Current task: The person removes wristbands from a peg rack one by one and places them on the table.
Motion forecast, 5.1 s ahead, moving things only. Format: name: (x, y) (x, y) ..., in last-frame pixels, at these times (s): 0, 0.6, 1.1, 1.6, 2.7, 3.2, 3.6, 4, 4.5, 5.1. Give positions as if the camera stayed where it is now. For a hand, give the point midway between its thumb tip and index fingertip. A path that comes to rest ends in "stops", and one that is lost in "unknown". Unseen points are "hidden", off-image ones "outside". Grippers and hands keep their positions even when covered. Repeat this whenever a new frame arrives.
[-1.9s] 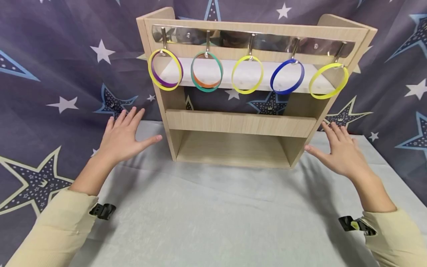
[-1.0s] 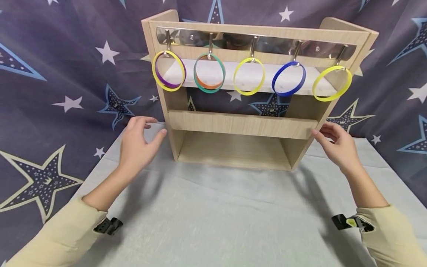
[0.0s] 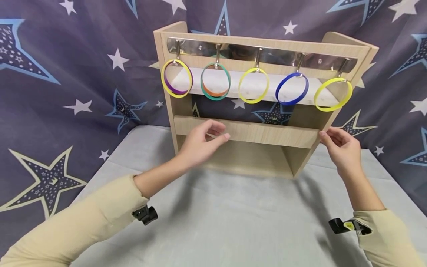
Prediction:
yellow wristband: (333, 94) (333, 94) (333, 94) (333, 94) (338, 98) (349, 98) (347, 108) (336, 129) (310, 147) (294, 157)
left hand: (223, 132) (260, 128) (283, 125) (307, 116) (318, 106) (324, 98) (325, 104) (314, 122) (293, 141) (280, 151)

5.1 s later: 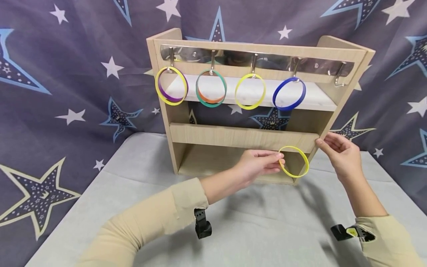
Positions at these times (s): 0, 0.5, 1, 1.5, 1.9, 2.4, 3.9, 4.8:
yellow wristband: (294, 162) (290, 168) (287, 173) (286, 184) (287, 195) (289, 208) (289, 212) (289, 214)
left hand: (278, 156) (275, 163) (272, 168) (271, 178) (274, 188) (276, 201) (274, 203) (266, 163)

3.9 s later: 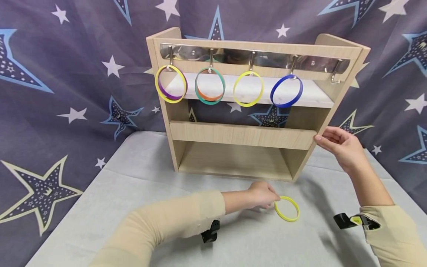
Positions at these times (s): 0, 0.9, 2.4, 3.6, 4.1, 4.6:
blue wristband: (286, 91) (286, 91) (286, 91) (295, 93) (297, 92) (297, 98)
left hand: (273, 199) (265, 160) (275, 109) (285, 104) (287, 104) (282, 105)

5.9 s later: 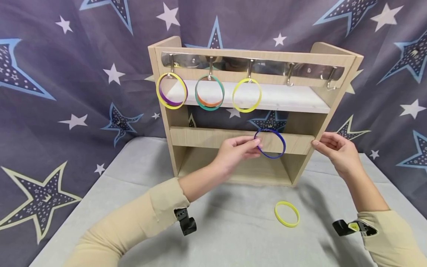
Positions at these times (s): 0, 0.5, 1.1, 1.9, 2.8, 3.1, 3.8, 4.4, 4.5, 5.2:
blue wristband: (270, 144) (266, 160) (263, 176) (262, 194) (262, 208) stops
left hand: (256, 141) (254, 155) (253, 169) (252, 188) (254, 203) (255, 204) (249, 201) (244, 191) (243, 185) (246, 153)

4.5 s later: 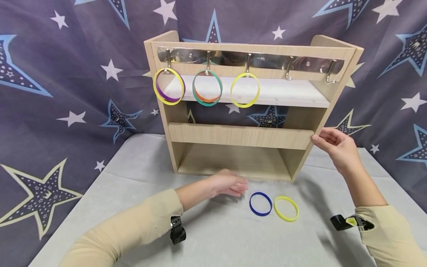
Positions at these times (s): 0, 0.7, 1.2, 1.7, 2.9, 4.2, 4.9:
yellow wristband: (245, 90) (245, 90) (245, 90) (245, 90) (247, 90) (267, 134) (263, 162)
left hand: (242, 181) (245, 149) (242, 119) (239, 109) (240, 104) (252, 135) (249, 159)

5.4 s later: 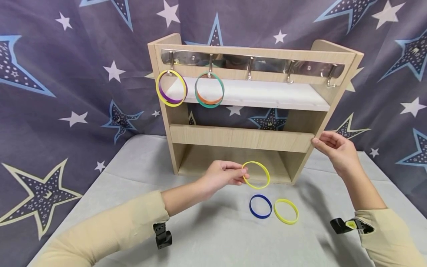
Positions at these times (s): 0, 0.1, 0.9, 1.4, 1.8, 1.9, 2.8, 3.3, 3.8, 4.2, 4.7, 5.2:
yellow wristband: (256, 175) (253, 176) (246, 181) (241, 187) (238, 191) (238, 194) (239, 202) stops
left hand: (243, 171) (241, 171) (233, 178) (229, 185) (227, 190) (227, 192) (228, 199) (224, 199) (220, 187) (216, 170) (213, 153) (204, 129)

